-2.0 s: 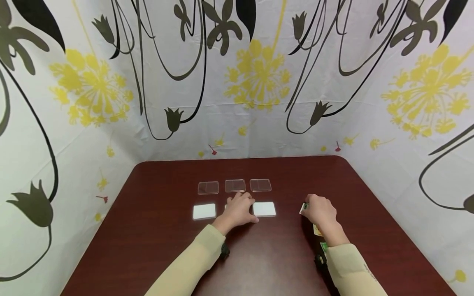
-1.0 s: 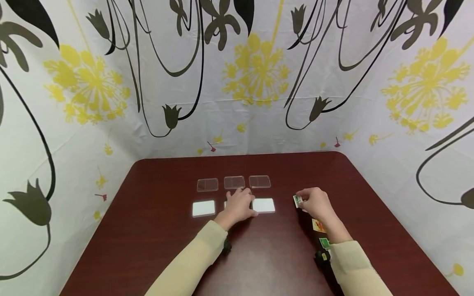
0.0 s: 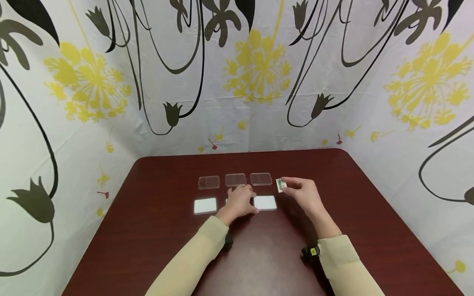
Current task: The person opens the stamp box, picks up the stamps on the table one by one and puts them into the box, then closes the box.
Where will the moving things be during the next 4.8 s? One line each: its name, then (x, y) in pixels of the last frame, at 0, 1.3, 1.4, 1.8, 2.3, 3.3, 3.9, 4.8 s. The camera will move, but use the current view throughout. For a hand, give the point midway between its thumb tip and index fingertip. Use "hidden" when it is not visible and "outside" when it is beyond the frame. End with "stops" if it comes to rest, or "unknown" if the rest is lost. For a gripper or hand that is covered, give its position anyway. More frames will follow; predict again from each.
white stamp with green picture: (281, 185) (258, 202) stops
right hand: (286, 184) (263, 202) (263, 202) (263, 202) (264, 202) (272, 195) (289, 192) (316, 196)

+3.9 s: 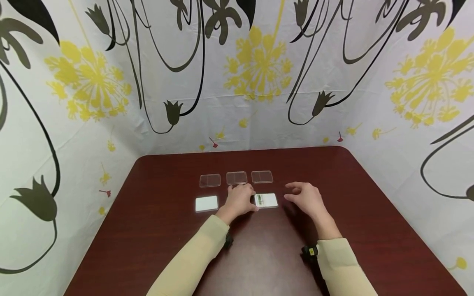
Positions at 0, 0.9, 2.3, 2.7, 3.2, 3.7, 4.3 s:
white stamp with green picture: (309, 201) (309, 201) (307, 197) (304, 193) (294, 191) (282, 194) (273, 199)
right hand: (290, 190) (317, 194) (310, 195) (307, 191) (297, 189) (284, 193) (275, 197)

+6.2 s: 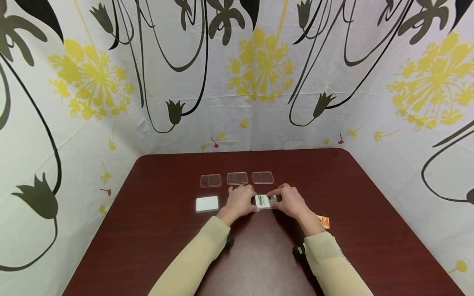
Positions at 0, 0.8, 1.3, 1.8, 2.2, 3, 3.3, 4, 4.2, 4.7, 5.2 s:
orange stamp: (324, 222) (324, 222) (324, 222) (324, 222) (324, 222) (321, 221) (322, 219) (329, 215) (329, 215) (325, 208) (313, 201)
left hand: (263, 203) (262, 203) (263, 200) (253, 200) (243, 204) (239, 205) stops
right hand: (274, 200) (276, 192) (294, 187) (313, 191) (327, 209) (324, 216) (325, 213) (331, 212) (332, 211) (327, 205) (314, 201)

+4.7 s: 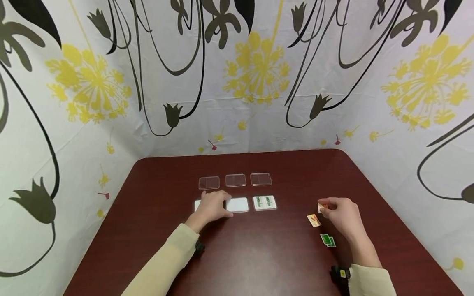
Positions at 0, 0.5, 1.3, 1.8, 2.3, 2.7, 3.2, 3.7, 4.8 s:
orange stamp: (322, 207) (310, 201) (290, 197) (276, 193) (253, 194) (243, 196) (242, 201) stops
right hand: (324, 205) (312, 201) (291, 196) (277, 192) (255, 191) (245, 194) (244, 199) stops

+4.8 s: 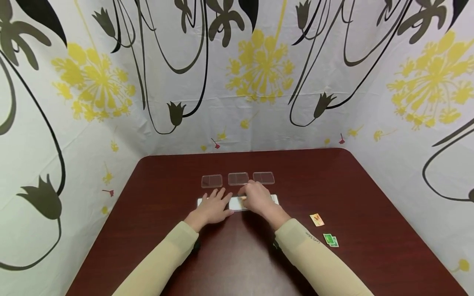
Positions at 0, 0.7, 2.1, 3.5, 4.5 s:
orange stamp: (317, 220) hidden (316, 218) (316, 212) (294, 203)
right hand: (246, 198) (273, 189) (318, 219) (316, 213) (295, 203)

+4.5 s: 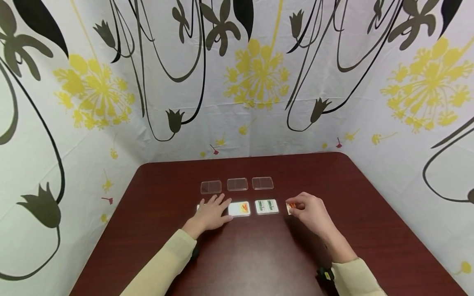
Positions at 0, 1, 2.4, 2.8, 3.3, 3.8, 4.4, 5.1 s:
orange stamp: (291, 207) (258, 196) (236, 206) stops
right hand: (292, 207) (260, 194) (239, 202) (238, 203) (239, 204) (239, 203) (241, 196) (267, 196)

